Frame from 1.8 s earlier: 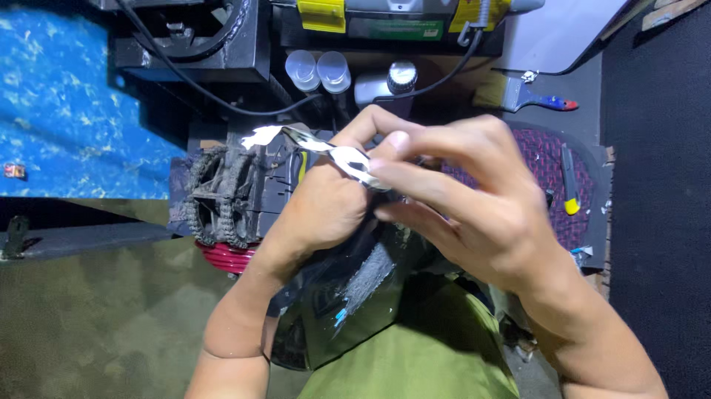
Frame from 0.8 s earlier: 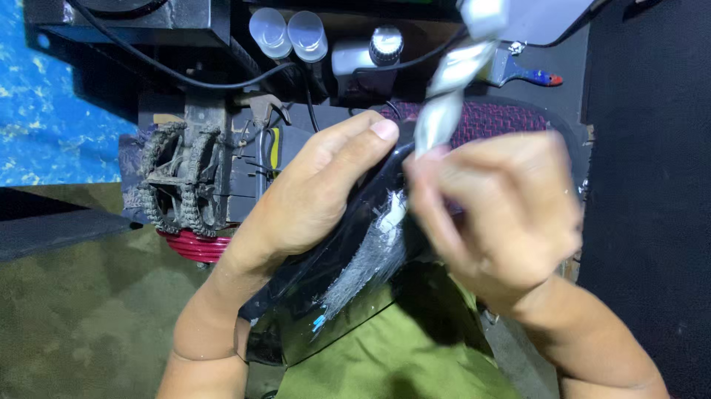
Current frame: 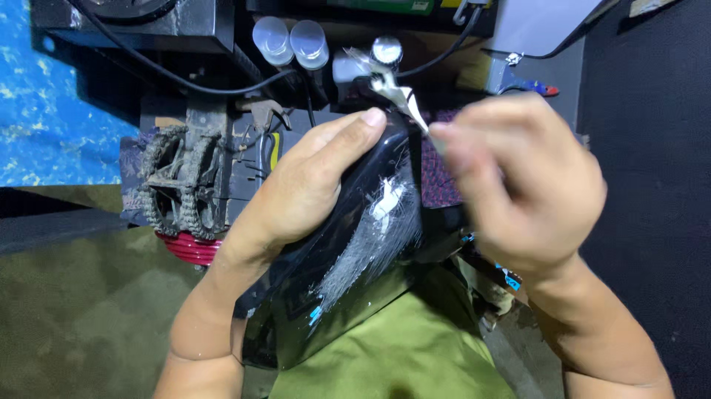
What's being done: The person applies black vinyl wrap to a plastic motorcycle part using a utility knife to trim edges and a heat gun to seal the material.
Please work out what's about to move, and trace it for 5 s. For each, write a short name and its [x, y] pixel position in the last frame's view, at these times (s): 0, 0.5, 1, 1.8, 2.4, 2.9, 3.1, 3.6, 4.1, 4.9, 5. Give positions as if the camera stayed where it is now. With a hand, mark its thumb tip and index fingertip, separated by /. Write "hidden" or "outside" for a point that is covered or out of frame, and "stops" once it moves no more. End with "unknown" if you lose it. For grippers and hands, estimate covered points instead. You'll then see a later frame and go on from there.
black plastic motorcycle fairing: [358, 244] [364, 237] [372, 237] [395, 246] [382, 245] [365, 236] [361, 233] [363, 242] [369, 238] [366, 252] [358, 253]
white peeled sticker strip: [398, 98] [482, 119] [452, 232] [575, 241] [572, 203] [576, 218] stops
black and yellow utility knife: [565, 162] [565, 162] [565, 162] [565, 162] [565, 162] [565, 162] [565, 162] [578, 155] [608, 147] [523, 169] [498, 170]
left hand: [374, 116]/[415, 140] [381, 101]/[408, 136] [375, 93]/[407, 115] [375, 116]/[410, 132] [336, 102]/[367, 121] [311, 103]/[335, 127] [302, 106]/[325, 128] [303, 112]/[326, 126] [326, 111]/[356, 128] [330, 123]/[362, 141] [335, 127]/[368, 143]
right hand: [450, 139]/[442, 130] [527, 117]/[494, 123] [360, 270]/[368, 259] [606, 236]/[614, 228] [598, 211]/[598, 204] [512, 174]/[521, 169] [506, 170]/[515, 165] [572, 142]/[570, 141] [607, 150]/[564, 164] [519, 172]/[501, 166] [484, 178]/[484, 149]

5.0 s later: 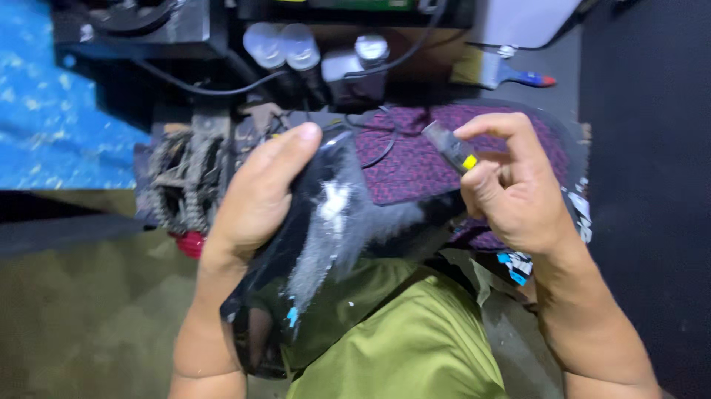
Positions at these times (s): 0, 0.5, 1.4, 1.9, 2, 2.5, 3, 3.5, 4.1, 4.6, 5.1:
black plastic motorcycle fairing: [339, 249] [317, 248] [327, 228] [336, 223] [337, 222] [338, 228] [337, 231] [337, 231] [338, 231] [338, 226] [345, 233]
black and yellow utility knife: [468, 163] [396, 176] [405, 222] [403, 226] [404, 223] [396, 227] [394, 225] [403, 216] [396, 226] [476, 184] [549, 162]
left hand: [310, 130]/[346, 143] [305, 132]/[350, 151] [310, 123]/[352, 139] [314, 123]/[344, 148] [313, 120]/[344, 147] [312, 121]/[345, 149] [311, 122]/[346, 148] [313, 121]/[345, 148] [313, 121]/[345, 149] [314, 118]/[350, 144] [291, 132]/[326, 167]
right hand: [460, 172]/[462, 144] [400, 190]/[403, 157] [411, 232]/[423, 209] [409, 234]/[421, 214] [407, 235]/[420, 214] [401, 234]/[414, 215] [398, 238]/[409, 214] [408, 231]/[418, 208] [397, 240]/[406, 224] [496, 185]/[492, 172] [551, 170]/[556, 164]

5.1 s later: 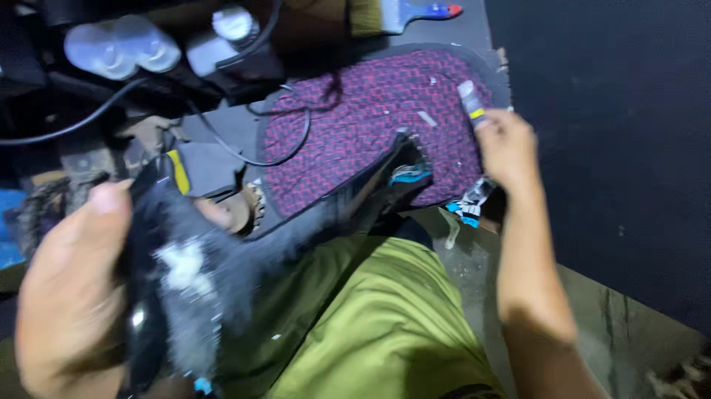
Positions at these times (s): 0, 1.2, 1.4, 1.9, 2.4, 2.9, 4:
black plastic motorcycle fairing: [239, 283] [200, 303] [177, 306] [186, 294] [187, 298] [193, 286] [182, 291]
black and yellow utility knife: [477, 114] hidden hidden hidden hidden hidden [457, 153]
small loose metal blade: [428, 119] [226, 182] [168, 208] [185, 202] [174, 204] [180, 206] [161, 215]
left hand: [106, 183]/[194, 204] [105, 159]/[201, 185] [97, 168]/[189, 188] [162, 196]/[186, 202] [146, 192]/[154, 193] [160, 197]/[166, 196] [131, 199]/[186, 175]
right hand: [482, 122]/[486, 113] [264, 158]/[246, 156] [221, 173]/[179, 180] [215, 176]/[225, 168] [220, 191]/[231, 176] [224, 192]/[238, 181] [231, 181]/[245, 171]

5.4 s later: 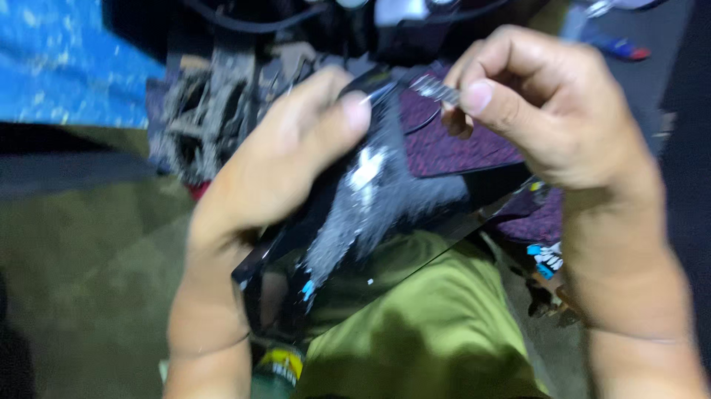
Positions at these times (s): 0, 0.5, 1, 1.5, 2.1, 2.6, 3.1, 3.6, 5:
black plastic motorcycle fairing: [367, 222] [373, 233] [384, 195] [413, 187] [421, 185] [423, 180] [422, 196] [421, 196] [427, 221]
small loose metal blade: [438, 91] [611, 161] [580, 178] [560, 178] [526, 176] stops
left hand: [360, 112]/[366, 114] [333, 197]/[332, 152] [253, 176]/[258, 167] [308, 140]/[330, 139] [332, 130]/[369, 134] [336, 130]/[380, 129] [338, 126]/[389, 122] [344, 127]/[392, 120] [343, 162]/[386, 166]
right hand: [469, 96]/[468, 99] [619, 172]/[617, 173] [579, 192]/[584, 177] [550, 180]/[559, 168] [342, 256]/[349, 210] [389, 238]/[394, 197] [439, 268]/[450, 245] [457, 248]/[459, 241] [552, 275]/[570, 252]

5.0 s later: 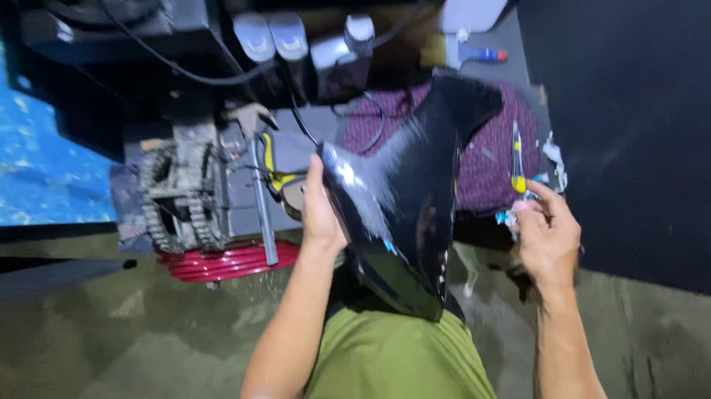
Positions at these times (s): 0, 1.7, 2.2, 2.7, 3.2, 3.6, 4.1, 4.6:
black plastic motorcycle fairing: [405, 188] [349, 122] [354, 118] [352, 118] [349, 118] [348, 118] [344, 117] [344, 114]
left hand: [314, 155]/[355, 149] [269, 154]/[284, 139] [269, 152]/[280, 138] [268, 151]/[277, 137] [266, 151]/[275, 138] [267, 152]/[275, 138] [265, 150]/[273, 139] [261, 145]/[276, 136]
right hand: [518, 206]/[526, 183] outside outside outside outside outside outside outside

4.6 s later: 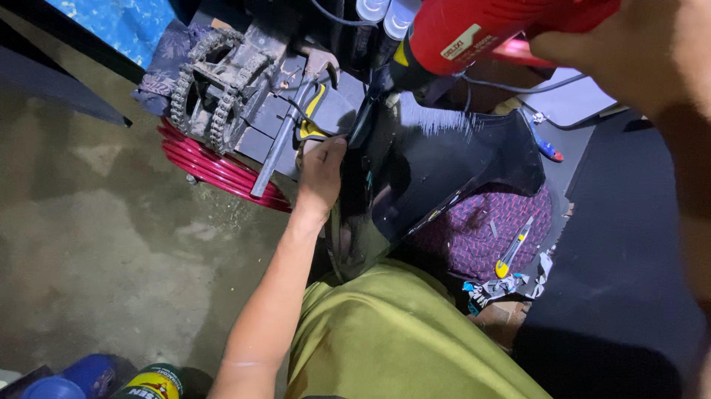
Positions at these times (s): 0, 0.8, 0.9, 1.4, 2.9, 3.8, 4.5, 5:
red heat gun: [472, 28] outside outside outside outside [513, 22] outside outside
right hand: [545, 51]/[581, 10] [539, 22]/outside [541, 20]/outside [526, 39]/outside [542, 47]/outside [540, 70]/[558, 5] [548, 48]/outside [546, 41]/outside

